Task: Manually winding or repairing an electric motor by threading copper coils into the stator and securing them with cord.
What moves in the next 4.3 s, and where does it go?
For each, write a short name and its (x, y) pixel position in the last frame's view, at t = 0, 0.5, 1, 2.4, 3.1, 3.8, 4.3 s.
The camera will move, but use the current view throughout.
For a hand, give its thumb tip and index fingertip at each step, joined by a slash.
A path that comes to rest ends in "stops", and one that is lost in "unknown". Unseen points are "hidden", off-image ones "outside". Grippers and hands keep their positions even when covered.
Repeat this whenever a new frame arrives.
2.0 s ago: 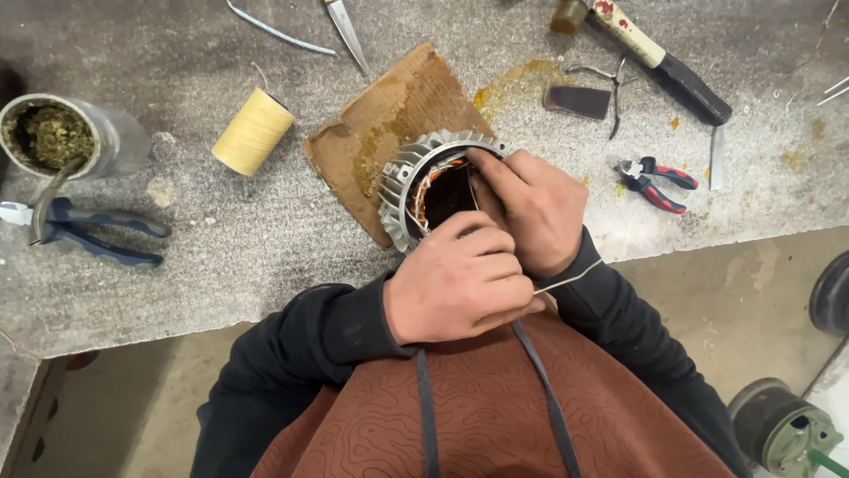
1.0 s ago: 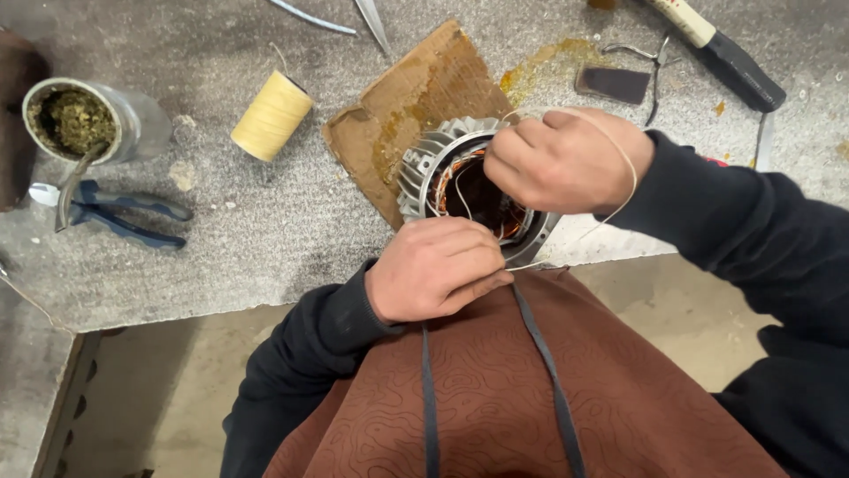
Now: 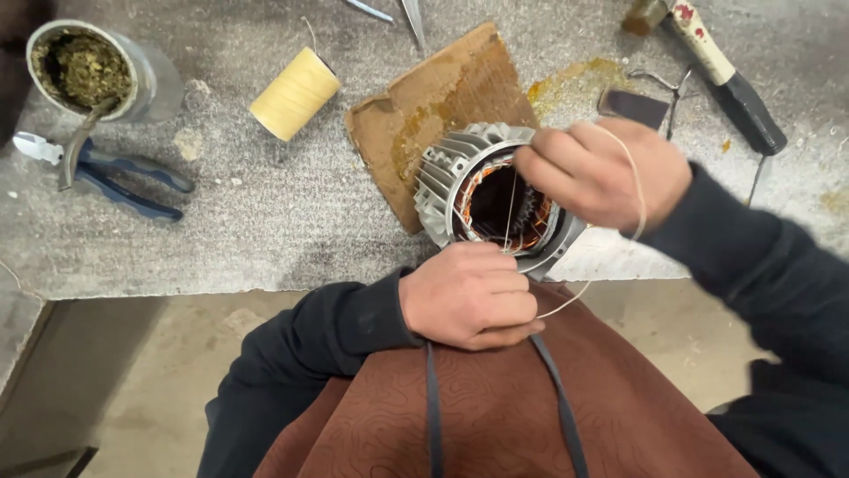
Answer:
finned aluminium motor stator with copper windings: (494, 199) (492, 192) (494, 191) (492, 166) (501, 178) (509, 188) (496, 184)
length of cream lacing cord: (634, 179) (562, 288) (584, 282) (622, 262) (584, 290) (568, 261) (611, 149)
left hand: (542, 328)/(508, 313) (530, 317)/(497, 303) (530, 318)/(482, 308) (528, 226)/(530, 197) (531, 247)/(531, 223) (532, 245)/(528, 237) (535, 244)/(516, 249)
right hand: (553, 183)/(523, 160) (493, 256)/(508, 237) (518, 261)/(531, 259) (532, 255)/(553, 262) (541, 269)/(562, 274) (584, 243)/(574, 227) (622, 123)/(633, 66)

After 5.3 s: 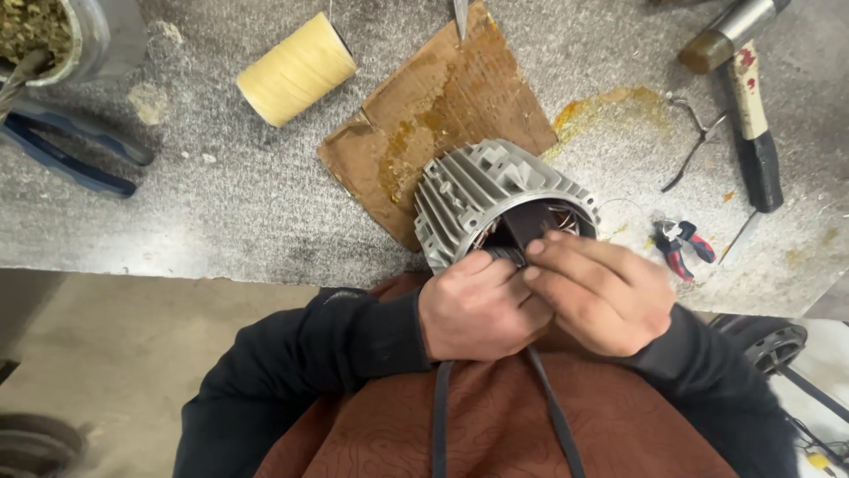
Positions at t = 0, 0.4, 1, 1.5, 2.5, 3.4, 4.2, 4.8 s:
finned aluminium motor stator with copper windings: (501, 212) (494, 222) (501, 238) (546, 267) (506, 275) (464, 273) (463, 318) (465, 319)
length of cream lacing cord: (630, 212) (583, 233) (517, 263) (544, 259) (511, 202) (484, 209) (333, 291) (453, 216)
dark flat rectangular block: (528, 226) (528, 225) (541, 240) (631, 232) (655, 234) stops
stained brown cardboard sheet: (435, 122) (435, 122) (435, 122) (435, 122) (437, 155) (435, 133) (426, 126) (426, 126)
left hand: (540, 309)/(525, 308) (540, 313)/(524, 313) (538, 311)/(519, 320) (545, 311)/(518, 311) (456, 190)/(439, 220) (333, 292)/(357, 303) (297, 371)/(280, 336) (442, 269)/(430, 270)
right hand: (546, 271)/(538, 258) (547, 255)/(533, 242) (549, 254)/(547, 261) (652, 207)/(662, 190) (561, 322)/(588, 220) (529, 269)/(538, 178) (478, 280)/(486, 272) (474, 282)/(492, 261)

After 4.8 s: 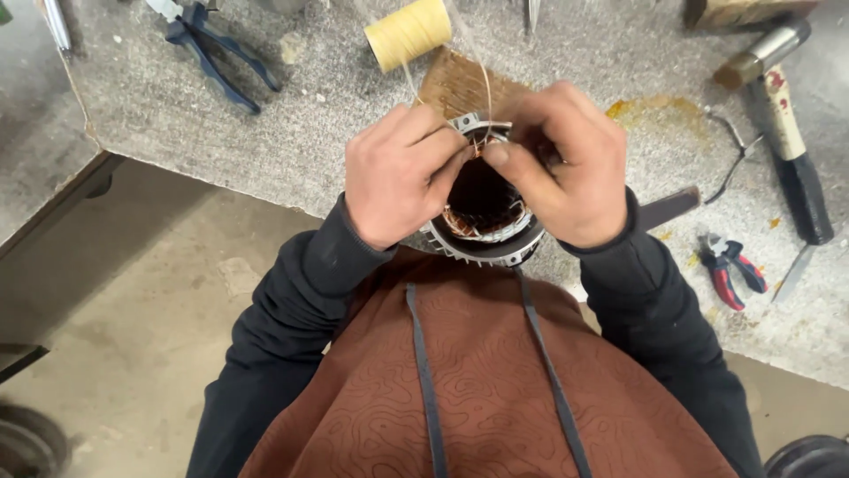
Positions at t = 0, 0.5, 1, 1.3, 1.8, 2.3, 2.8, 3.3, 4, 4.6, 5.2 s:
finned aluminium motor stator with copper windings: (482, 194) (484, 195) (473, 200) (479, 189) (477, 193) (479, 196) (492, 193) (496, 198) (482, 175) (485, 155) (475, 148)
length of cream lacing cord: (483, 82) (449, 80) (502, 111) (475, 193) (471, 205) (508, 224) (578, 254) (550, 248) (589, 255) (592, 223) (487, 182)
left hand: (468, 149)/(459, 144) (461, 152)/(455, 146) (451, 155)/(444, 149) (446, 145)/(439, 139) (447, 140)/(435, 139) (446, 137)/(435, 139) (462, 141)/(446, 152) (508, 275)/(474, 277) (516, 299)/(469, 290) (508, 282)/(453, 268) (492, 259)/(514, 226)
right hand: (493, 145)/(509, 123) (490, 167)/(487, 161) (471, 183)/(503, 162) (494, 252)/(500, 246) (478, 269)/(487, 244) (704, 437)/(549, 345) (706, 406)/(587, 282) (551, 245)/(534, 199) (509, 264)/(501, 248) (506, 254)/(505, 239) (507, 246)/(521, 231)

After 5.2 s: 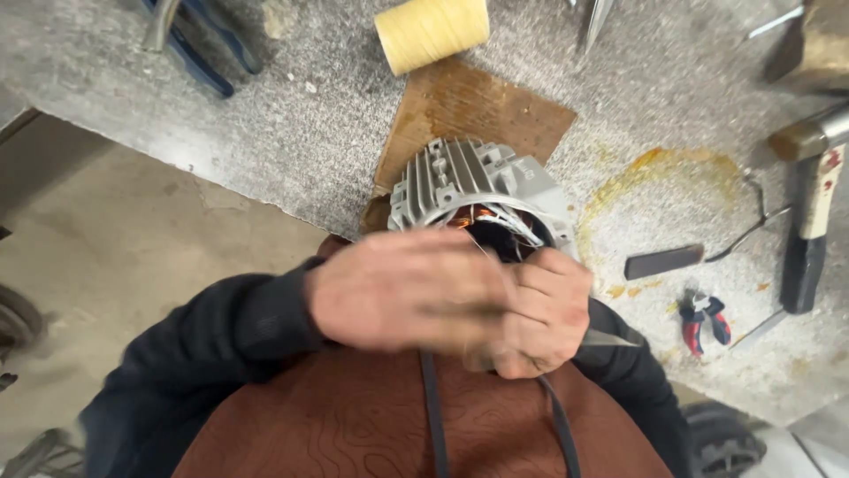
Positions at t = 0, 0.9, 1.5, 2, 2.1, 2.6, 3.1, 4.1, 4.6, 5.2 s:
finned aluminium motor stator with copper windings: (478, 207) (502, 229) (508, 293) (530, 341) (529, 338) (542, 341) (547, 358) (475, 360) (450, 344) (452, 344)
length of cream lacing cord: (480, 250) (503, 287) (517, 322) (523, 361) (521, 359) (562, 352) (571, 368) (656, 234) (545, 231) (521, 236)
left hand: (462, 357)/(493, 335) (497, 317)/(500, 281) (501, 325)/(505, 314) (521, 355)/(493, 345) (517, 354)/(489, 344) (532, 355)/(510, 330) (540, 348)/(519, 327) (525, 303)/(489, 285) (508, 291)/(499, 271) (505, 272)/(491, 253)
right hand: (482, 332)/(500, 315) (498, 343)/(525, 341) (518, 377)/(533, 364) (523, 423)/(530, 403) (522, 420)/(529, 397) (565, 403)/(554, 380) (577, 430)/(561, 392) (765, 427)/(717, 426) (503, 308)/(488, 282) (484, 291)/(490, 276)

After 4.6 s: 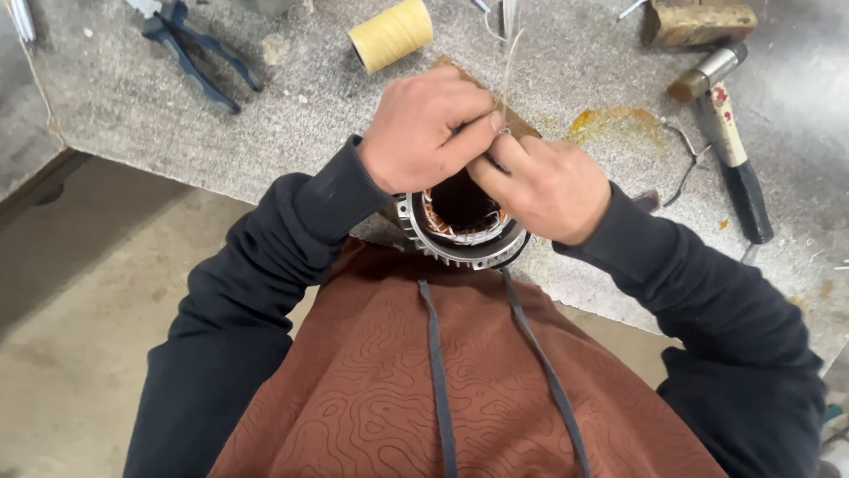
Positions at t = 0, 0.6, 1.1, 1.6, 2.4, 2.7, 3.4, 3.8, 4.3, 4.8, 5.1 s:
finned aluminium motor stator with copper windings: (464, 202) (466, 197) (467, 200) (478, 188) (483, 180) (475, 182) (487, 164) (533, 150) (509, 163) (482, 150) (473, 165)
length of cream lacing cord: (508, 80) (493, 85) (482, 121) (478, 192) (487, 187) (471, 183) (527, 203) (600, 211) (493, 154) (531, 176) (518, 207)
stained brown cardboard sheet: (497, 113) (497, 113) (497, 113) (497, 113) (497, 113) (497, 113) (497, 113) (497, 113) (497, 113) (458, 122) (428, 144)
left hand: (495, 124)/(486, 127) (488, 103)/(476, 110) (480, 98)/(465, 108) (486, 92)/(458, 114) (492, 82)/(470, 105) (511, 74)/(479, 98) (468, 109)/(460, 114) (530, 186)/(546, 171) (508, 218)/(471, 224) (512, 206)/(491, 209) (484, 225)/(446, 217)
right hand: (499, 180)/(481, 156) (480, 164)/(481, 140) (480, 167)/(481, 153) (547, 297)/(566, 268) (491, 265)/(505, 252) (468, 288)/(470, 275) (553, 369)/(563, 321) (678, 394)/(631, 334) (692, 199)/(689, 188) (456, 215)/(455, 168) (461, 251)/(459, 229)

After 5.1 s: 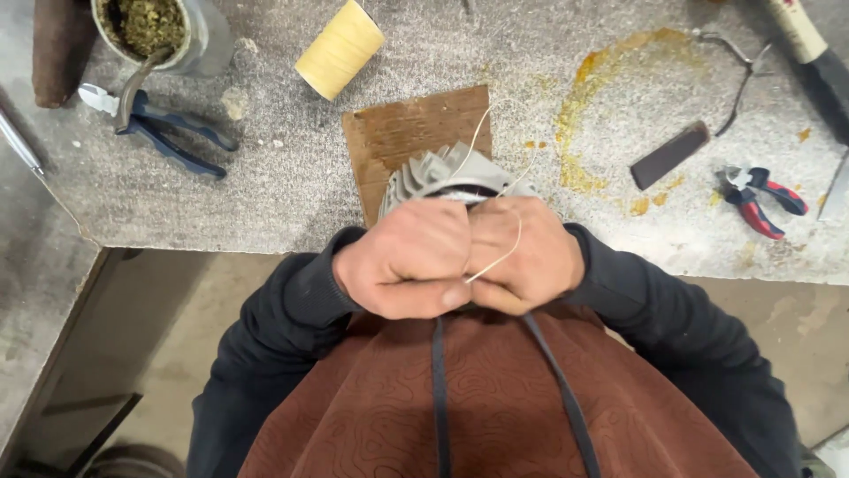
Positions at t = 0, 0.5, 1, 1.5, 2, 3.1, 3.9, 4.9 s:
finned aluminium motor stator with copper windings: (451, 197) (472, 179) (449, 175) (481, 182) (465, 193) (447, 215) (412, 202) (418, 201)
length of cream lacing cord: (515, 232) (530, 238) (521, 227) (449, 226) (505, 120) (444, 227) (528, 261) (438, 195)
dark flat rectangular block: (670, 155) (670, 155) (670, 155) (670, 155) (670, 155) (670, 155) (670, 155) (686, 119)
stained brown cardboard sheet: (418, 135) (439, 128) (423, 110) stops
left hand: (467, 284)/(424, 280) (494, 329)/(441, 310) (480, 338)/(437, 319) (464, 242)/(430, 183) (416, 218)/(404, 181) (416, 187)/(412, 176) (469, 253)/(452, 252) (474, 265)/(455, 270)
right hand: (463, 282)/(457, 255) (491, 290)/(489, 264) (478, 275)/(498, 258) (483, 262)/(498, 252) (456, 275)/(472, 261) (472, 270)/(492, 264) (562, 229)/(552, 222) (688, 128)/(678, 102)

